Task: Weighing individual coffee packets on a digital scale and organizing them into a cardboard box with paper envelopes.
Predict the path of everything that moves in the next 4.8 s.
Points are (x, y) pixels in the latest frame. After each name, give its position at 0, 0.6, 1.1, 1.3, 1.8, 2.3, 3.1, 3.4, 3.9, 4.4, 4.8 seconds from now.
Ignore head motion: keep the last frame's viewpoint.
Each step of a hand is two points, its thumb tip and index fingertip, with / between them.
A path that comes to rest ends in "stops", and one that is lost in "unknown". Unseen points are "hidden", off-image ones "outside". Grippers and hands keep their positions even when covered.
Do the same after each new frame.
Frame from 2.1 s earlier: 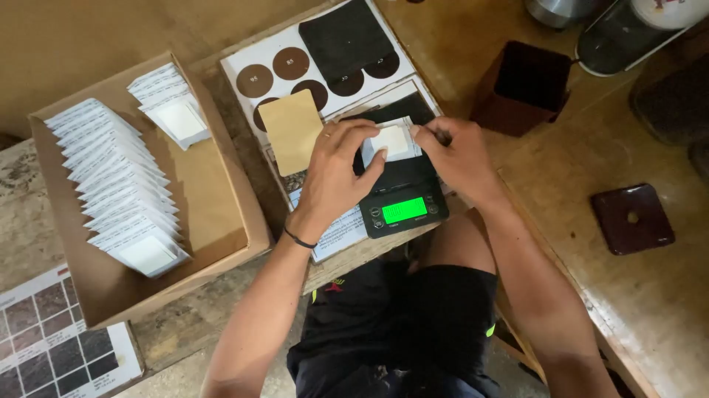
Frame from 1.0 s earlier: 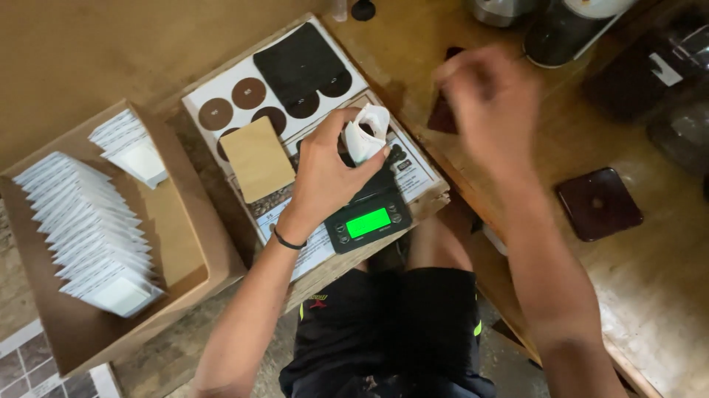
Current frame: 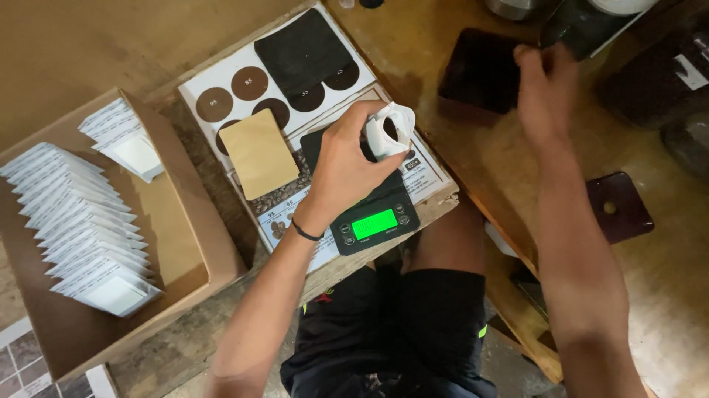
white coffee filter packet: (389, 130) (378, 131) (373, 133) (375, 134) (375, 135) (376, 133) (354, 115) (356, 130) (356, 148) (345, 155) (342, 158)
dark red square container: (481, 75) (438, 71) (416, 70) (414, 66) (416, 66) (426, 70) (476, 82) (473, 84) (481, 81) stops
left hand: (403, 151)/(387, 114) (394, 153)/(371, 119) (390, 151)/(365, 120) (392, 154)/(369, 123) (394, 153)/(370, 124) (394, 153)/(370, 120) (381, 127)/(355, 105) (373, 152)/(348, 122) (358, 173)/(344, 134) (352, 182)/(332, 131) (340, 182)/(330, 150)
right hand: (524, 48)/(522, 52) (454, 42)/(508, 66) (421, 50)/(479, 76) (418, 55)/(473, 81) (418, 57)/(472, 83) (430, 51)/(486, 73) (515, 59)/(517, 66) (508, 61)/(519, 69) (405, 124)/(401, 125) (354, 140)/(362, 146) (362, 145)/(377, 136)

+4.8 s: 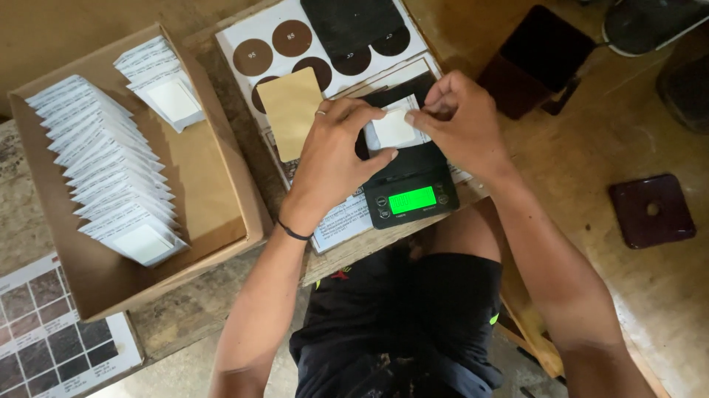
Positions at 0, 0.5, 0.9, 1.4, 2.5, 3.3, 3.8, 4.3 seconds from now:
white coffee filter packet: (394, 125) (397, 126) (397, 126) (397, 126) (393, 120) (308, 112) (210, 149) (149, 132)
left hand: (387, 151)/(382, 114) (381, 119)/(370, 108) (376, 115)/(371, 108) (375, 116)/(368, 111) (394, 132)/(391, 117) (300, 122)/(285, 142) (199, 164)/(188, 169) (142, 139)/(139, 141)
right hand: (413, 115)/(429, 106) (442, 95)/(454, 113) (460, 95)/(466, 127) (458, 95)/(462, 122) (405, 103)/(410, 106) (314, 138)/(325, 129) (226, 176)/(236, 167) (163, 139)/(156, 120)

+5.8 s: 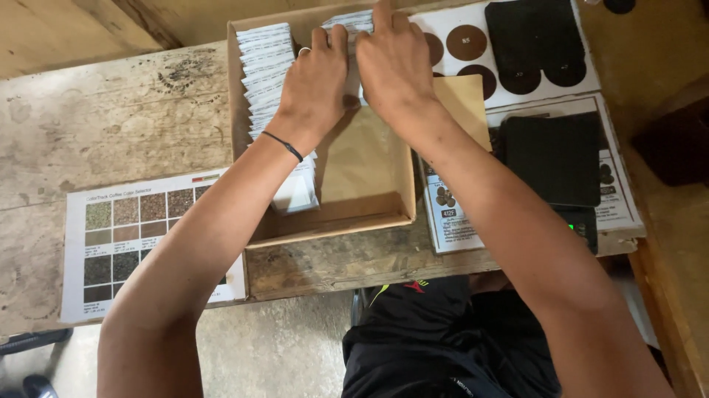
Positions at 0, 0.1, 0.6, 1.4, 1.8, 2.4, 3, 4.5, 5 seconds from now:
white coffee filter packet: (354, 75) (355, 74) (359, 66) (379, 88) stops
left hand: (352, 105)/(337, 48) (351, 104)/(338, 49) (351, 87)/(341, 46) (540, 134)/(525, 151) (561, 176)/(579, 164) (562, 193)/(560, 191) (561, 193)/(559, 190) (579, 215)/(580, 208) (476, 235)/(479, 235)
right hand: (385, 69)/(374, 59) (384, 74)/(373, 58) (366, 73)/(380, 75) (547, 123)/(572, 135) (620, 196)/(632, 205) (621, 232)/(613, 227) (612, 232)/(607, 225) (558, 254)/(606, 228) (554, 244)/(588, 225)

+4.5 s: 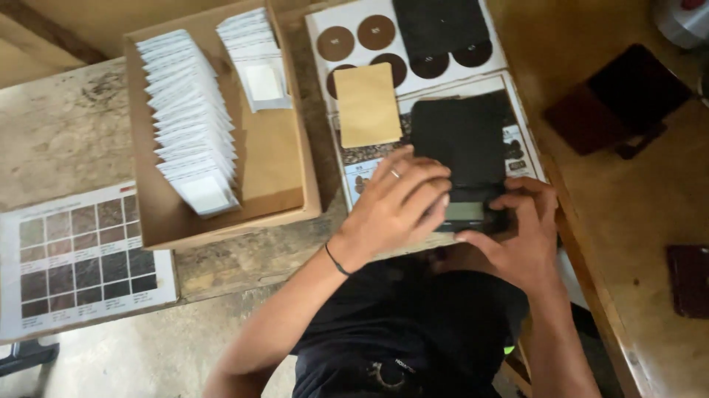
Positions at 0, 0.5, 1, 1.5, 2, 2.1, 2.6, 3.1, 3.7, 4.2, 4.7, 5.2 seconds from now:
cardboard box of packets: (219, 122) (219, 122) (219, 122) (230, 128) (241, 135) (244, 138) (252, 145) (248, 146) (226, 154) stops
tan paper envelope: (367, 105) (367, 105) (367, 105) (361, 101) (361, 104) (359, 102) (361, 88) (362, 85) (337, 32) (279, 97) (278, 96) (234, 112)
left hand: (448, 195)/(448, 188) (343, 223)/(342, 223) (301, 203)/(297, 183) (292, 206)/(313, 180) (303, 217)/(324, 184) (308, 219)/(330, 185) (312, 227)/(339, 195) (351, 238)/(340, 202) (248, 173)/(236, 123) (218, 116)/(208, 99) (203, 119)/(204, 108) (218, 137)/(216, 116)
right hand: (457, 234)/(497, 205) (448, 225)/(475, 203) (372, 137)/(363, 122) (368, 141)/(362, 124) (363, 150)/(332, 66) (364, 144)/(327, 61) (361, 134)/(343, 67) (360, 126)/(357, 89) (354, 18)/(366, 33) (302, 71)/(312, 81) (307, 57)/(314, 55) (234, 148)/(221, 126)

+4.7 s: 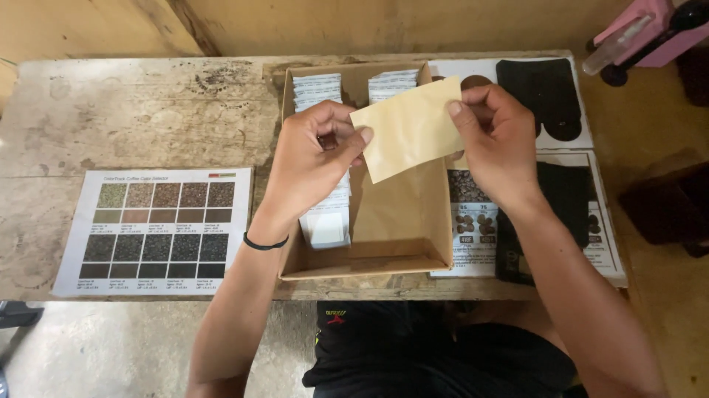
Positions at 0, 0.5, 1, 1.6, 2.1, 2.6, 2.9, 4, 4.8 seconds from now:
tan paper envelope: (410, 128) (384, 136) (384, 151) (385, 152) (385, 152) (396, 160) (398, 167) (401, 185) (389, 195)
left hand: (363, 136)/(364, 126) (389, 157)/(386, 137) (400, 165)/(395, 143) (400, 164)/(398, 149) (401, 165)/(398, 151) (396, 180)/(387, 152) (395, 178)/(382, 152) (375, 163)/(404, 165) (367, 182)/(388, 163)
right hand: (458, 103)/(459, 102) (391, 168)/(390, 147) (409, 161)/(404, 147) (410, 160)/(405, 148) (401, 171)/(404, 149) (414, 173)/(408, 165) (412, 179)/(402, 168) (412, 208)/(402, 206) (415, 233)/(403, 238)

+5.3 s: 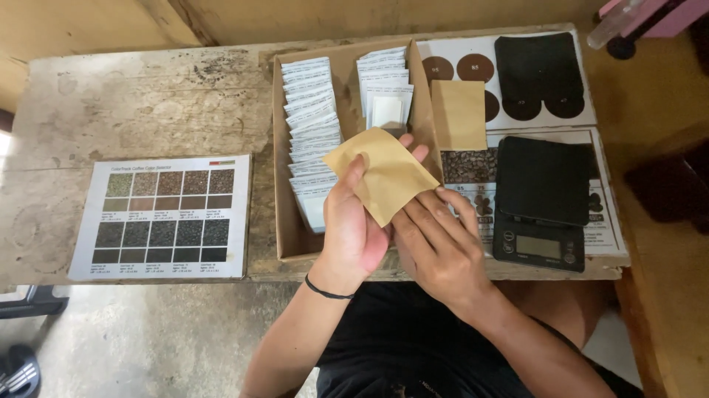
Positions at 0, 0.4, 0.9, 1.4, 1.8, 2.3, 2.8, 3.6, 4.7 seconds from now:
left hand: (365, 158)/(383, 140) (354, 149)/(376, 127) (348, 143)/(371, 111) (340, 138)/(374, 111) (342, 141)/(359, 103) (339, 145)/(366, 107) (334, 134)/(373, 100) stops
right hand: (398, 214)/(391, 211) (399, 216)/(392, 211) (398, 218)/(392, 219) (400, 222)/(387, 211) (403, 221)/(390, 210) (397, 231)/(388, 223) (398, 234)/(387, 219) (400, 236)/(386, 215) (394, 233)/(383, 208)

